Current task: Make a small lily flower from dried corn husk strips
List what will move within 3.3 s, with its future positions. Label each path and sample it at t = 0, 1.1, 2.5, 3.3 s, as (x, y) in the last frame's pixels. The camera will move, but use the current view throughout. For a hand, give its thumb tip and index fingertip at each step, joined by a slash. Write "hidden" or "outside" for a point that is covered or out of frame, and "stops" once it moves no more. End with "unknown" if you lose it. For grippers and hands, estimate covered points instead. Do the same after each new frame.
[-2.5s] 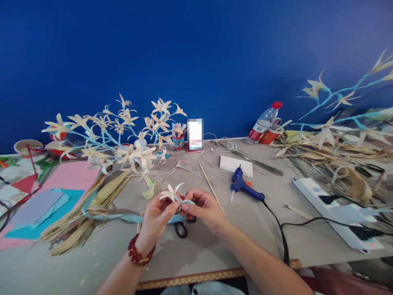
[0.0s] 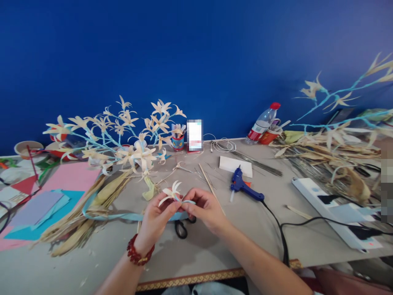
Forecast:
right hand: (183, 205)/(186, 205) (186, 218)/(188, 209) (183, 205)/(187, 209) (183, 206)/(188, 210)

